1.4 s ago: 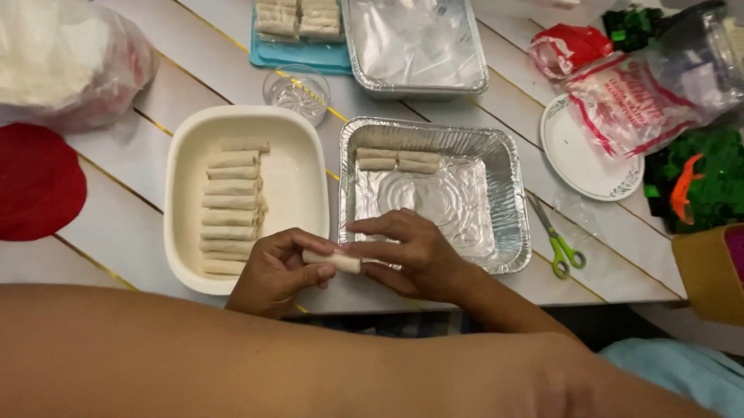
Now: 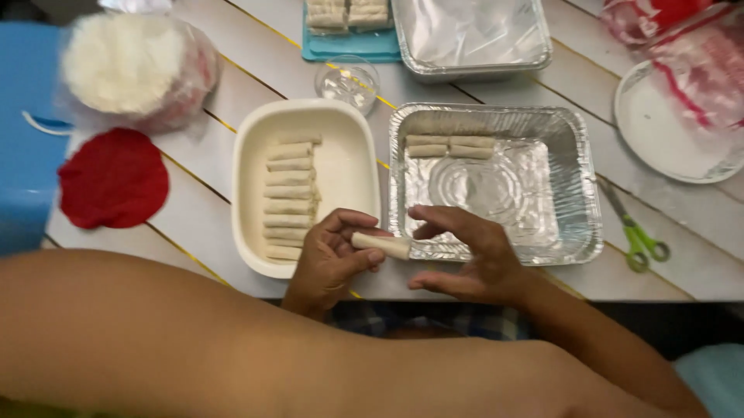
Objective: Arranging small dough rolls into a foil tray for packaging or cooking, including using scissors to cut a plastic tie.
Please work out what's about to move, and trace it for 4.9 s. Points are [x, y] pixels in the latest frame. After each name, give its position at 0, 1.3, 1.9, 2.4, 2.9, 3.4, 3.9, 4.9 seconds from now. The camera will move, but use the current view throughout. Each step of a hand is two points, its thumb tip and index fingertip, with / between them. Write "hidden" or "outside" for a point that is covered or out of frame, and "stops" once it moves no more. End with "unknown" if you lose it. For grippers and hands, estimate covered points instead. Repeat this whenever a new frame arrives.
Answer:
small dough roll: [381, 245] [409, 253] [412, 255] [414, 256] [416, 259] [414, 264] [413, 261] [411, 271]
left hand: [380, 255]/[373, 225] [414, 264]/[413, 243] [415, 266]/[417, 245] [419, 268]/[419, 248] [419, 269]/[419, 250] [421, 275]/[424, 249] [418, 272]/[421, 248] [420, 282]/[422, 260]
right hand: [413, 282]/[416, 213] [427, 272]/[437, 230] [430, 270]/[440, 226] [429, 270]/[433, 233] [431, 269]/[433, 244] [428, 272]/[431, 250] [428, 274]/[430, 245] [428, 284]/[432, 255]

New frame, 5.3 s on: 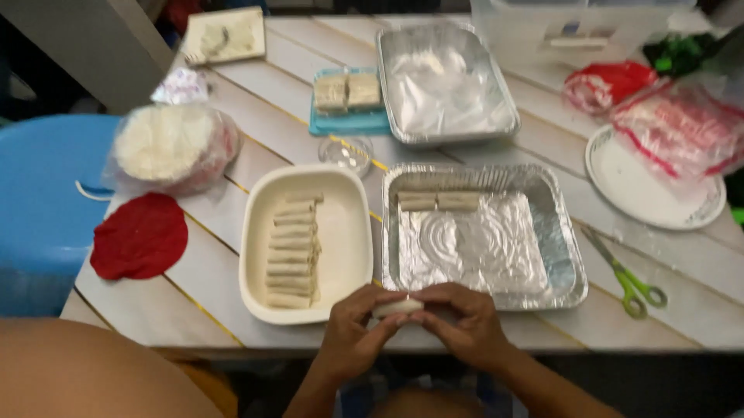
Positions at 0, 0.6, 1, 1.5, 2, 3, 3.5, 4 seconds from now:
left hand: [400, 315]/[404, 295] [413, 316]/[415, 297] [411, 317]/[413, 297] [408, 317]/[408, 295] [403, 315]/[401, 291] [398, 313]/[395, 297] [395, 313]/[392, 296] [392, 312]/[388, 294]
right hand: [417, 318]/[417, 299] [422, 326]/[427, 283] [413, 318]/[415, 294] [413, 321]/[415, 298] [429, 293]/[417, 288] [414, 296]/[406, 287] [412, 299]/[404, 290] [406, 319]/[404, 283]

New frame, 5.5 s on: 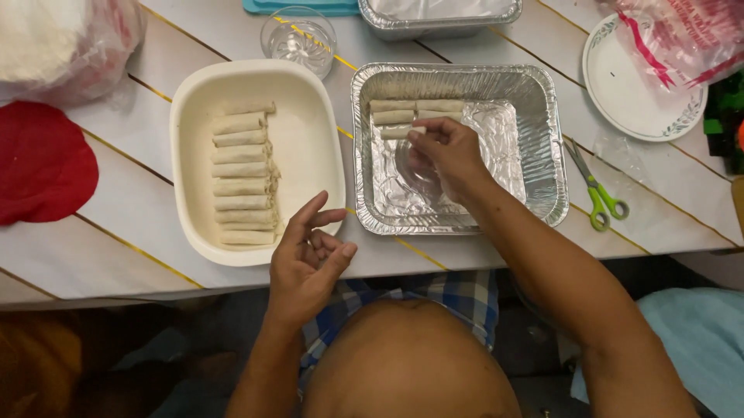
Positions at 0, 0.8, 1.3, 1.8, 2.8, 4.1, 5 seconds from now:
left hand: [348, 247]/[319, 196] [343, 252]/[328, 211] [351, 241]/[339, 210] [356, 234]/[351, 209] [353, 237]/[348, 214] [272, 98]/[274, 100] [259, 101]/[261, 94]
right hand: [411, 134]/[416, 126] [398, 133]/[414, 124] [399, 145]/[421, 121] [393, 140]/[410, 124] [386, 138]/[414, 116] [462, 178]/[499, 139] [539, 188]/[573, 160]

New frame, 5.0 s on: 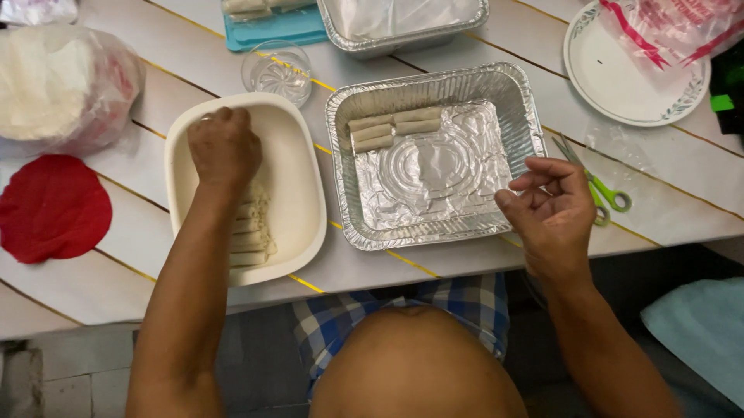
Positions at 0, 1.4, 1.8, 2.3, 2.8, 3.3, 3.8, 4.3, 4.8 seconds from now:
left hand: [242, 132]/[243, 126] [374, 249]/[365, 219] [377, 250]/[372, 222] [381, 250]/[377, 223] [379, 250]/[375, 224] [379, 250]/[375, 224] [262, 225]/[251, 200] [221, 169]/[227, 158] [226, 165]/[231, 153]
right hand: [501, 192]/[534, 160] [433, 146]/[438, 131] [435, 153]/[447, 125] [427, 154]/[438, 127] [423, 152]/[443, 114] [424, 151]/[446, 111] [422, 153]/[447, 107] [428, 144]/[452, 97] [462, 144]/[493, 100]

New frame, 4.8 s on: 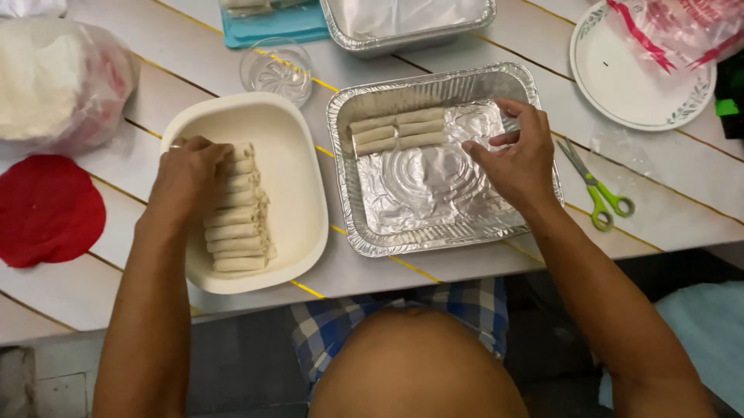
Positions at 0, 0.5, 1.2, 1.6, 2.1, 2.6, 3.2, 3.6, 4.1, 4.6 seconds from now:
small dough roll: [235, 152] [233, 152] [326, 193] [381, 208] [403, 207] [427, 152] [426, 152] [438, 177] [494, 194] [510, 183]
left hand: [225, 164]/[231, 153] [225, 163]/[231, 154] [331, 196]/[338, 175] [380, 224]/[379, 195] [393, 221]/[397, 197] [395, 229]/[391, 189] [401, 229]/[397, 191] [438, 204]/[431, 161] [512, 207]/[513, 186] [523, 198]/[513, 172]
right hand: [469, 146]/[502, 102] [469, 152]/[501, 112] [380, 212]/[387, 153] [394, 218]/[391, 192] [416, 218]/[413, 195] [436, 166]/[435, 147] [435, 160]/[436, 146] [451, 189]/[448, 176] [508, 206]/[493, 191] [608, 219]/[617, 209]

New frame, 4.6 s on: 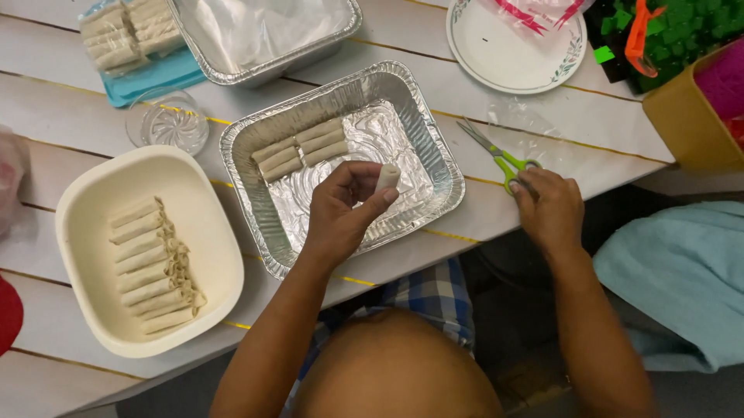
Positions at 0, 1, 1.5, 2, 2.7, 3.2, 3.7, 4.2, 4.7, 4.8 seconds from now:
small dough roll: [386, 181] [409, 172] [447, 151] [453, 150] [450, 155] [453, 157] [452, 156] hidden hidden hidden
green-handled scissors: [502, 157] [529, 175] [501, 191] [483, 193] [477, 195] [475, 193] [478, 189] [497, 161] stops
left hand: [395, 194]/[383, 170] [420, 182]/[418, 166] [456, 156]/[457, 143] [464, 154]/[468, 143] [463, 158]/[467, 148] [466, 159]/[470, 150] [463, 161]/[468, 149] [359, 185]/[363, 172] [343, 172]/[342, 157] [332, 179]/[332, 153]
right hand: [512, 187]/[518, 175] [543, 198]/[545, 176] [500, 227]/[506, 188] [486, 236]/[488, 193] [484, 232]/[484, 196] [485, 230]/[484, 194] [486, 225]/[486, 191] [509, 189]/[522, 170] [507, 191]/[518, 164] [509, 191]/[515, 162]

